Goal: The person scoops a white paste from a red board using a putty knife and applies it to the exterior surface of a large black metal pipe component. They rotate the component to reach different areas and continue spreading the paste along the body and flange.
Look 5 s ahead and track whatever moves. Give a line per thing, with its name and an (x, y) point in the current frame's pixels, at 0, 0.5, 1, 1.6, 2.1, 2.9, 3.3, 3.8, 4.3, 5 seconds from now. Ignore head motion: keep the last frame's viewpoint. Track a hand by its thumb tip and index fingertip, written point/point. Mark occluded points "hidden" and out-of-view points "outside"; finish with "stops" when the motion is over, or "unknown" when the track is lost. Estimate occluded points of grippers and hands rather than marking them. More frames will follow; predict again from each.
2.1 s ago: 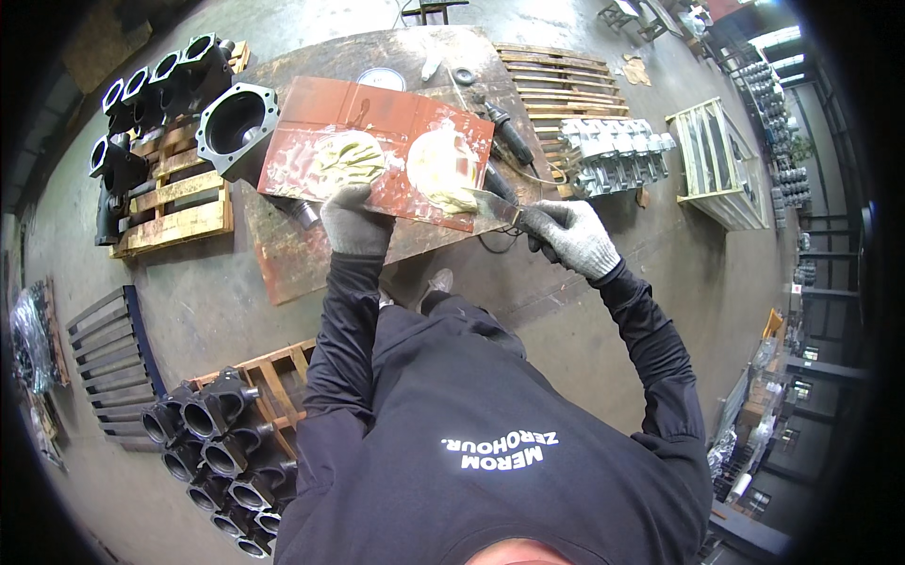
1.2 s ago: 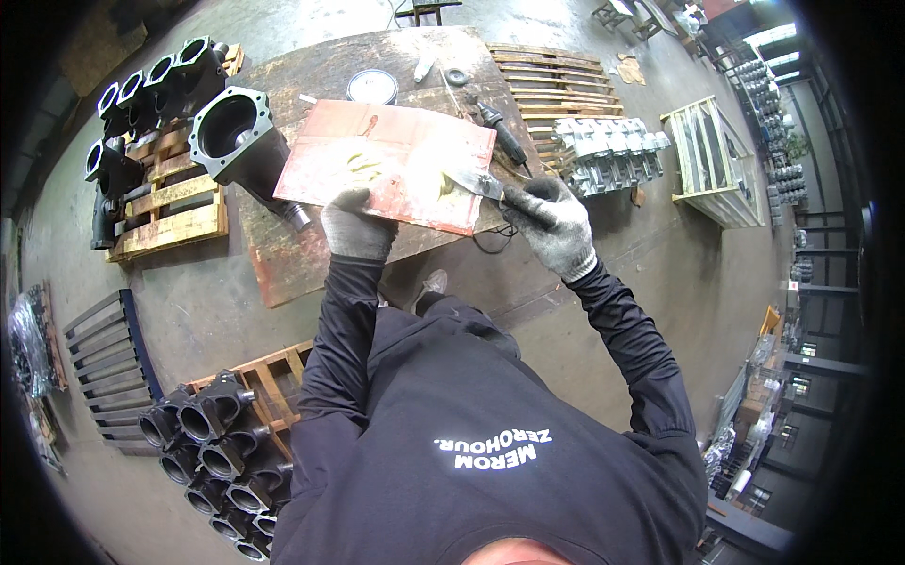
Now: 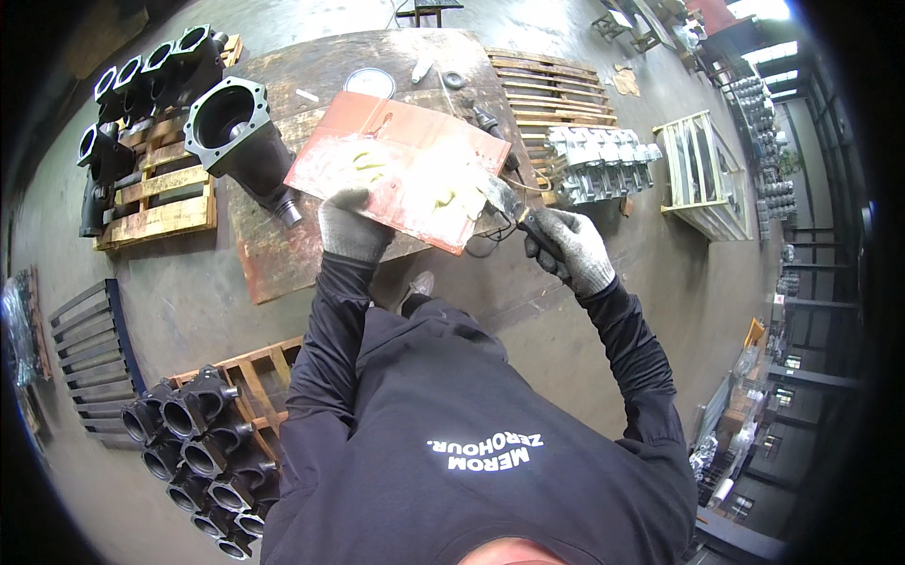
red mixing board with paste: (397, 168) (393, 166) (388, 161) (386, 164) (390, 169) (390, 159) (382, 152) stops
putty knife: (522, 215) (556, 225) (529, 234) (514, 254) (507, 228) (525, 179) (505, 182) (499, 178) (487, 192) (493, 211)
left hand: (354, 195)/(375, 163) (352, 194)/(370, 162) (357, 193)/(370, 162) (355, 191)/(369, 168) (359, 196)/(372, 172) (375, 208)/(386, 182) (376, 202)/(379, 188) (369, 193)/(376, 175) (376, 200)/(374, 190) (352, 186)/(366, 156)
right hand: (539, 213)/(524, 228) (575, 230)/(564, 242) (549, 237)/(544, 252) (535, 256)/(528, 267) (521, 256)/(520, 232) (542, 193)/(541, 188) (519, 193)/(517, 195) (513, 187)/(510, 189) (504, 200)/(500, 191) (505, 238)/(503, 213)

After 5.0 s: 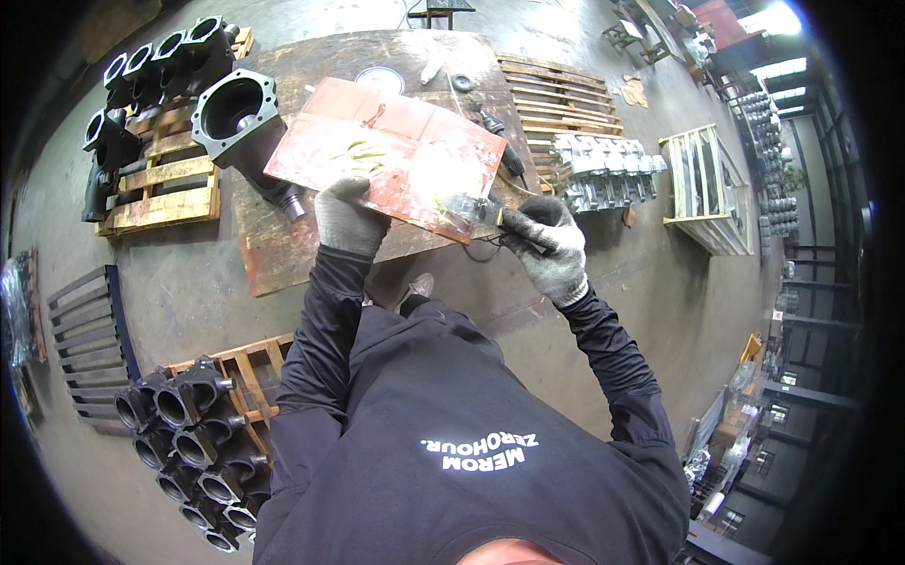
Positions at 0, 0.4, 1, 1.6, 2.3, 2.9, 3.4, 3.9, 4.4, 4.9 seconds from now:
red mixing board with paste: (387, 155) (388, 158) (377, 153) (406, 157) (407, 158) (406, 162) (414, 166) (410, 164) (387, 150) (386, 147)
putty knife: (495, 213) (505, 225) (536, 196) (491, 166) (480, 189) (474, 168) (472, 172) (478, 192) (488, 202) (486, 205)
left hand: (356, 182)/(372, 153) (355, 182)/(371, 156) (353, 184)/(365, 155) (378, 202)/(381, 194) (376, 198)/(376, 192) (376, 196)/(373, 192) (362, 191)/(374, 187) (366, 186)/(372, 182) (364, 187)/(366, 175) (342, 167)/(363, 143)
right hand: (507, 240)/(505, 216) (516, 253)/(514, 228) (551, 222)/(550, 192) (517, 171)/(508, 151) (507, 188)/(492, 170) (509, 165)/(490, 147) (500, 169)/(486, 148) (509, 187)/(491, 172) (523, 214)/(507, 181) (499, 235)/(494, 205)

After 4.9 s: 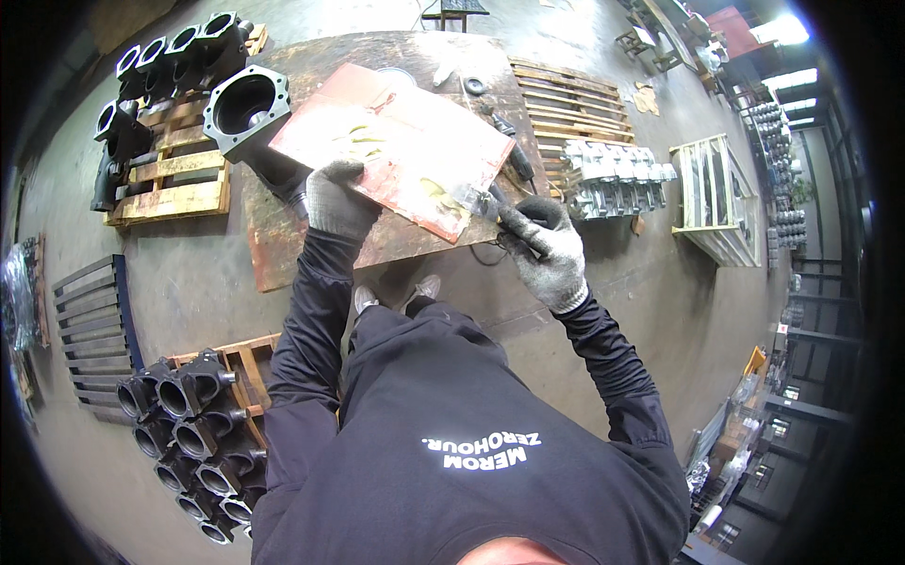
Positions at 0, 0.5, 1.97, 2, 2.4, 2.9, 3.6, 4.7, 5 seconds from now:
red mixing board with paste: (396, 148) (393, 147) (392, 150) (392, 150) (388, 147) (380, 146) (374, 144) (375, 149) (379, 155)
putty knife: (493, 209) (509, 229) (544, 214) (554, 211) (517, 194) (542, 187) (516, 220) (513, 203) (506, 210)
left hand: (351, 167)/(374, 144) (352, 169)/(373, 150) (344, 172)/(365, 150) (342, 172)/(363, 149) (364, 182)/(376, 163) (339, 175)/(355, 147) (337, 171)/(355, 146) (358, 172)/(370, 155) (354, 178)/(369, 157)
right hand: (505, 240)/(501, 209) (519, 257)/(515, 234) (552, 237)/(555, 212) (556, 235)/(562, 208) (538, 203)/(525, 209) (560, 195)/(553, 190) (532, 224)/(523, 222) (526, 215)/(526, 196) (514, 236)/(511, 208)

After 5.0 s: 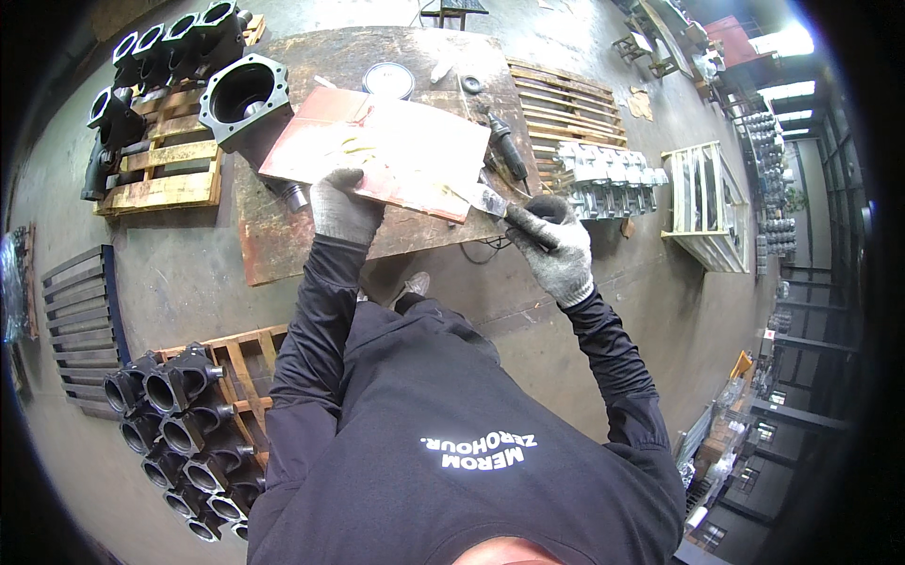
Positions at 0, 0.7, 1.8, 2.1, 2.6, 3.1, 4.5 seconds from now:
red mixing board with paste: (378, 150) (395, 155) (415, 165) (410, 167) (433, 176) (429, 192) (396, 220)
putty knife: (505, 209) (543, 221) (521, 191) (541, 240) (543, 209) (552, 227) (458, 337)
left hand: (351, 172)/(367, 151) (362, 173)/(379, 153) (368, 178)/(383, 165) (361, 186)/(386, 164) (393, 190)/(416, 175) (403, 205)/(410, 203) (375, 253)/(380, 250)
right hand: (512, 235)/(509, 208) (550, 250)/(552, 223) (525, 227)/(531, 201) (546, 266)/(550, 245) (555, 228)/(547, 222) (554, 254)/(565, 235) (449, 351)/(461, 353)

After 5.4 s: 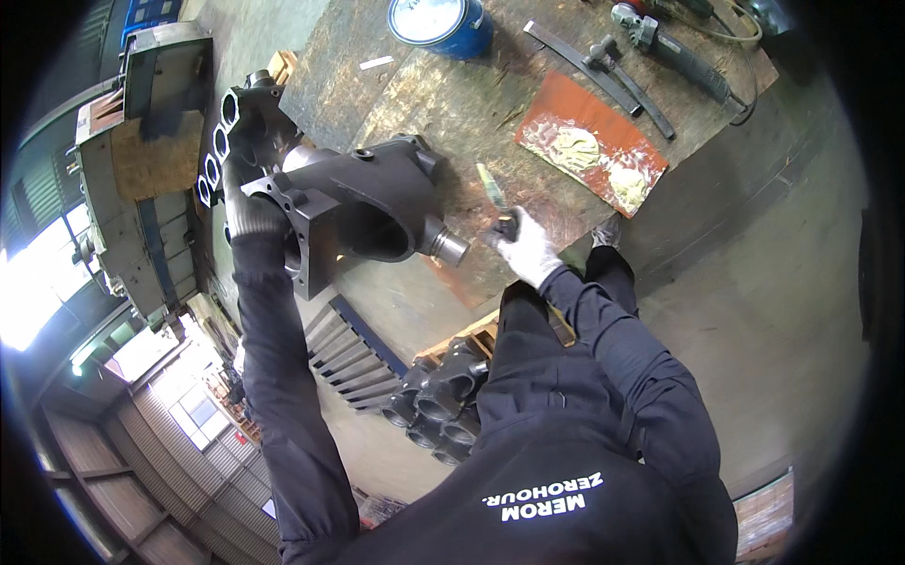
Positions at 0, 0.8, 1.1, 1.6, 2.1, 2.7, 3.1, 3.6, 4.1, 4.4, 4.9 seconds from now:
putty knife: (502, 206) (527, 251) (527, 188) (509, 189) (459, 201) (570, 204) (647, 235) (619, 246) (622, 233) (520, 209) (454, 197)
large black flanged metal pipe: (353, 205) (373, 241) (384, 256) (397, 269) (400, 282) (412, 285) (408, 272) (402, 270) (402, 275) (406, 276) (413, 285)
left hand: (238, 169)/(266, 161) (312, 286)/(318, 279) (332, 332)/(326, 290) (366, 368)/(360, 326) (392, 392)/(376, 355) (373, 388)/(366, 356) (356, 351)/(346, 335) (343, 340)/(341, 328) (336, 347)/(346, 332) (356, 361)/(351, 354) (359, 373)/(360, 354)
right hand: (487, 239)/(505, 216) (491, 266)/(496, 254) (499, 208)/(511, 201) (502, 199)/(509, 198) (465, 211)/(467, 197) (564, 219)/(569, 210) (640, 248)/(652, 234) (623, 247)/(619, 237) (626, 237)/(618, 231) (531, 219)/(522, 213) (468, 207)/(456, 197)

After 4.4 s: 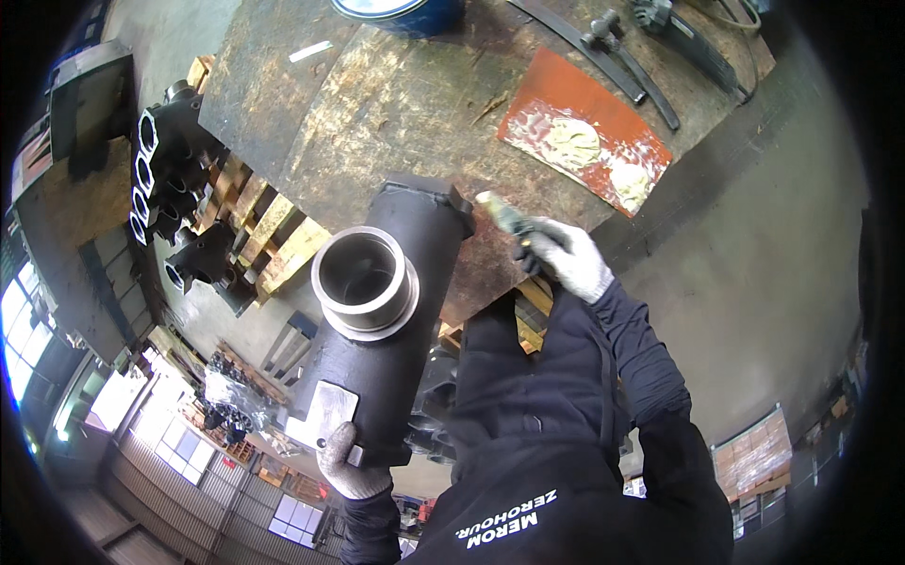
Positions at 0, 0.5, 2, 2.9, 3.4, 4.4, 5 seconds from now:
putty knife: (516, 225) (432, 217) (436, 218) (443, 216) (455, 233) (589, 232) (623, 243)
large black flanged metal pipe: (382, 314) (388, 321) (398, 325) (396, 322) (392, 320) (384, 319) (382, 314)
left hand: (352, 433)/(342, 423) (360, 447)/(352, 419) (397, 463)/(381, 447) (393, 463)/(384, 453) (403, 457)/(370, 450) (371, 450)/(340, 446) (352, 442)/(333, 428)
right hand: (533, 238)/(517, 228) (452, 229)/(434, 216) (454, 232)/(439, 215) (461, 235)/(443, 215) (472, 250)/(459, 227) (584, 250)/(590, 231) (615, 253)/(624, 236)

